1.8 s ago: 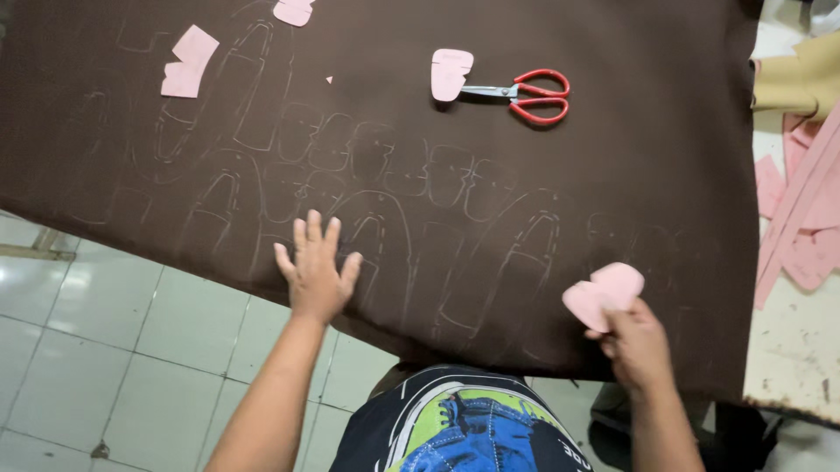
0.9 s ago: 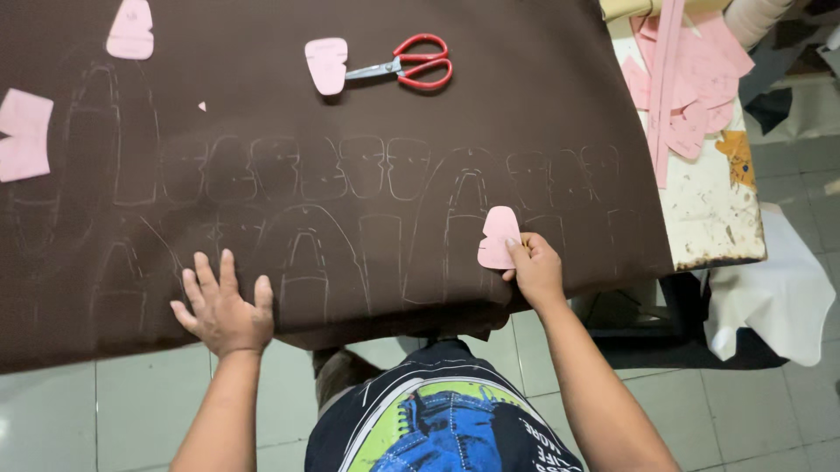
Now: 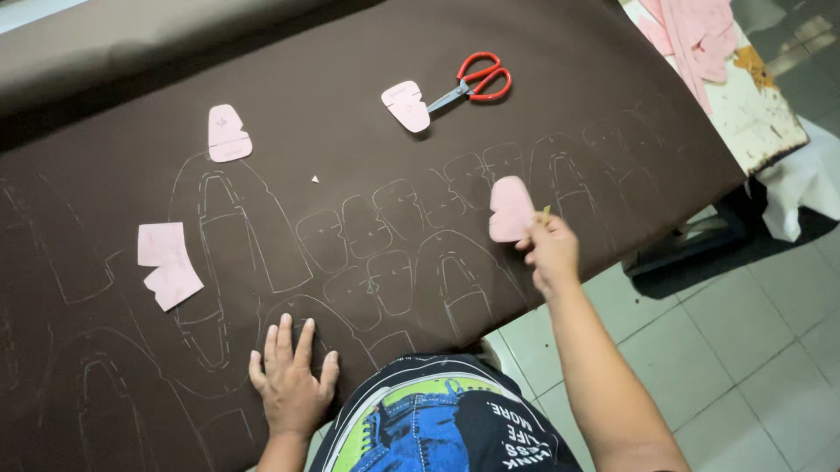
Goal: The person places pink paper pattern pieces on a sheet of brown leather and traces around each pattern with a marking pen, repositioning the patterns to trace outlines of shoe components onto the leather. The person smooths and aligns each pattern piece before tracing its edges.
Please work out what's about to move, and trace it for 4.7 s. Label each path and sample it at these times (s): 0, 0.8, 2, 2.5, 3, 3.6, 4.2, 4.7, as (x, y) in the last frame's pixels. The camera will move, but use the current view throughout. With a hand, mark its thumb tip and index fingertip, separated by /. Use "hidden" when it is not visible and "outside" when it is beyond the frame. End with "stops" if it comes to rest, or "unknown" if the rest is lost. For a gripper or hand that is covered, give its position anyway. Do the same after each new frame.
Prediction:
pink notched paper pattern with red marks: (511, 210) (491, 215) (389, 134) (369, 193) (339, 202) (337, 200) (342, 203) (343, 184)
thin yellow marking pen: (545, 215) hidden (428, 139) (411, 178) (376, 187) (340, 185) (354, 168) (366, 154)
left hand: (334, 355)/(309, 322) (325, 349)/(314, 331) (328, 242)/(309, 210) (446, 294)/(443, 280) (315, 233)/(315, 207) (331, 234)/(317, 206) (318, 237)/(309, 211) (326, 235)/(309, 211)
right hand: (529, 217)/(527, 212) (519, 211)/(513, 207) (405, 139)/(408, 138) (390, 191)/(391, 191) (357, 206)/(369, 210) (346, 203)/(334, 186) (374, 216)/(316, 196) (351, 180)/(361, 178)

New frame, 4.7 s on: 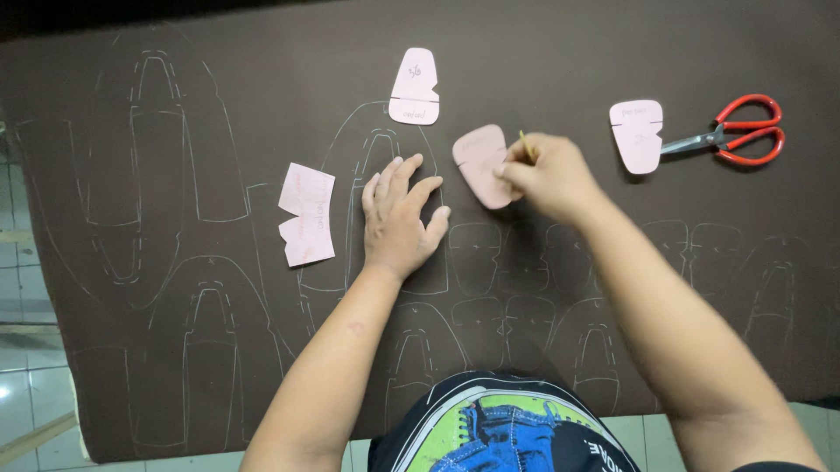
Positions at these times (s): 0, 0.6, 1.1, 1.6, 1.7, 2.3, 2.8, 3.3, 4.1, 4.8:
pink notched paper pattern with red marks: (484, 167) (467, 179) (466, 181) (465, 180) (465, 180) (465, 181) (465, 181) (469, 178) stops
thin yellow marking pen: (526, 146) (508, 164) (506, 159) (511, 162) (512, 163) (510, 162) (508, 166) (498, 138) hidden hidden
left hand: (443, 214)/(436, 182) (445, 212)/(443, 176) (456, 223)/(440, 172) (460, 220)/(439, 172) (458, 220)/(438, 173) (455, 221)/(444, 179) (456, 220)/(443, 177) (481, 236)/(480, 200) (500, 234)/(481, 206) (487, 220)/(485, 204)
right hand: (496, 168)/(506, 169) (480, 183)/(496, 173) (484, 183)/(496, 153) (489, 175)/(490, 151) (488, 175)/(490, 150) (490, 174)/(490, 150) (485, 187)/(492, 151) (490, 149)/(489, 146) (459, 172)/(454, 171) (455, 143)/(457, 138)

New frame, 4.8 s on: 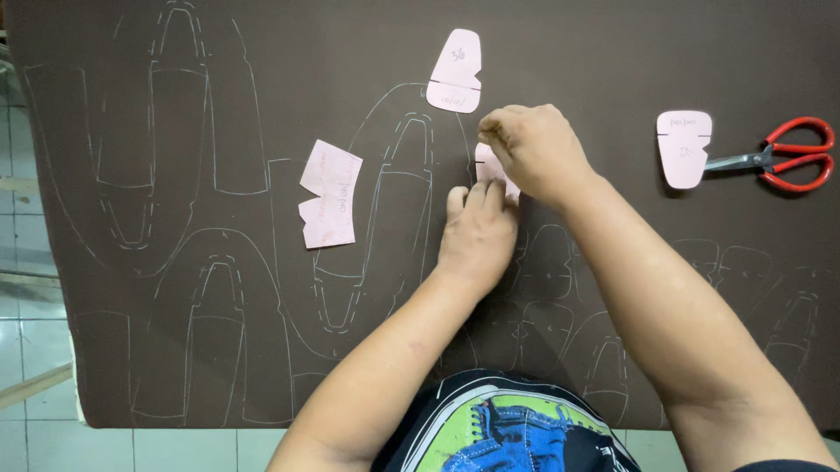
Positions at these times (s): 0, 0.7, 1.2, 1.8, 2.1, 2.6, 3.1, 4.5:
pink notched paper pattern with red marks: (495, 172) (498, 170) (496, 172) (496, 172) (497, 173) (496, 168) (494, 174) (559, 178)
thin yellow marking pen: hidden (536, 162) (542, 169) (528, 184) (521, 207) (519, 173) (518, 140) (610, 184)
left hand: (505, 217)/(505, 200) (493, 215)/(509, 193) (484, 209)/(497, 198) (475, 205)/(494, 199) (477, 200)/(488, 201) (475, 196)/(485, 197) (480, 208)/(470, 170) (505, 225)/(507, 190)
right hand: (483, 134)/(485, 129) (531, 164)/(531, 157) (532, 174)/(533, 165) (529, 189)/(527, 181) (519, 210)/(520, 204) (486, 209)/(486, 201) (500, 176)/(520, 140) (576, 193)/(588, 192)

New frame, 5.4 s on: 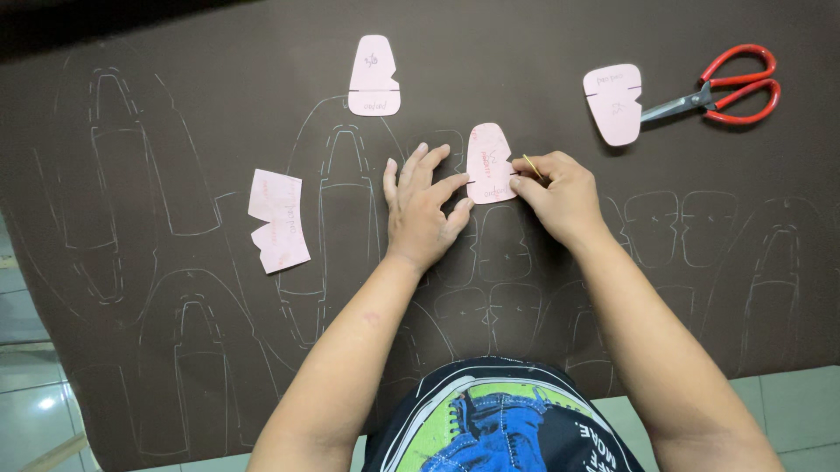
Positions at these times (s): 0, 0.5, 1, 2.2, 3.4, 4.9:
left hand: (468, 206)/(466, 181) (468, 207)/(466, 182) (467, 207)/(465, 182) (468, 206)/(465, 179) (507, 226)/(487, 195) (506, 202)/(504, 182)
right hand: (515, 180)/(516, 164) (515, 203)/(515, 168) (513, 203)/(515, 169) (511, 203)/(515, 169) (477, 180)/(479, 173) (523, 148)/(527, 146)

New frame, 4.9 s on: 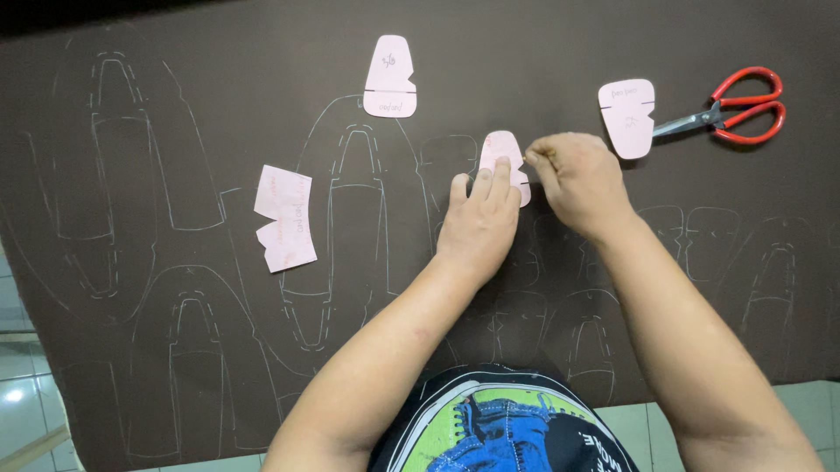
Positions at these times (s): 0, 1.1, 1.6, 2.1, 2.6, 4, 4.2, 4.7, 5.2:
thin yellow marking pen: hidden (546, 176) hidden hidden hidden hidden hidden hidden (469, 143)
red-handled scissors: (724, 111) (724, 111) (724, 111) (724, 111) (724, 111) (724, 111) (720, 97) (722, 28) (722, 28)
pink notched paper pattern: (627, 117) (627, 117) (627, 117) (627, 117) (627, 117) (627, 117) (627, 117) (607, 95) (627, 82)
left hand: (509, 208)/(508, 188) (484, 199)/(501, 187) (475, 197)/(500, 190) (479, 197)/(497, 186) (511, 228)/(512, 191) (500, 231)/(496, 177) (494, 233)/(480, 173) (479, 241)/(460, 174) (479, 241)/(464, 181)
right hand: (530, 156)/(533, 154) (541, 175)/(544, 171) (520, 213)/(524, 208) (488, 204)/(492, 199) (495, 170)/(497, 168) (632, 148)/(667, 107) (652, 102)/(685, 54) (571, 139)/(590, 109) (471, 169)/(464, 137)

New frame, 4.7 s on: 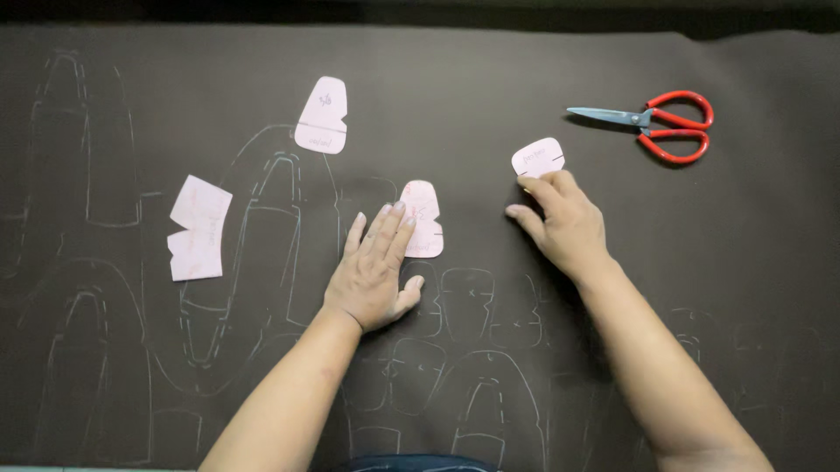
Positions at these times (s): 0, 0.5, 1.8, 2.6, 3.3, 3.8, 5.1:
pink notched paper pattern with red marks: (421, 219) (420, 228) (471, 220) stops
pink notched paper pattern: (539, 165) (565, 157) stops
left hand: (418, 283)/(408, 215) (419, 283)/(412, 221) (458, 256)/(445, 214) (457, 255)/(446, 217) (457, 257)/(461, 231) (489, 267)/(465, 223) (480, 240)/(478, 241)
right hand: (520, 200)/(539, 174) (421, 212)/(419, 180) (490, 244)/(499, 181) (486, 242)/(495, 180) (486, 241)/(497, 184) (460, 218)/(461, 218) (451, 172)/(456, 166)

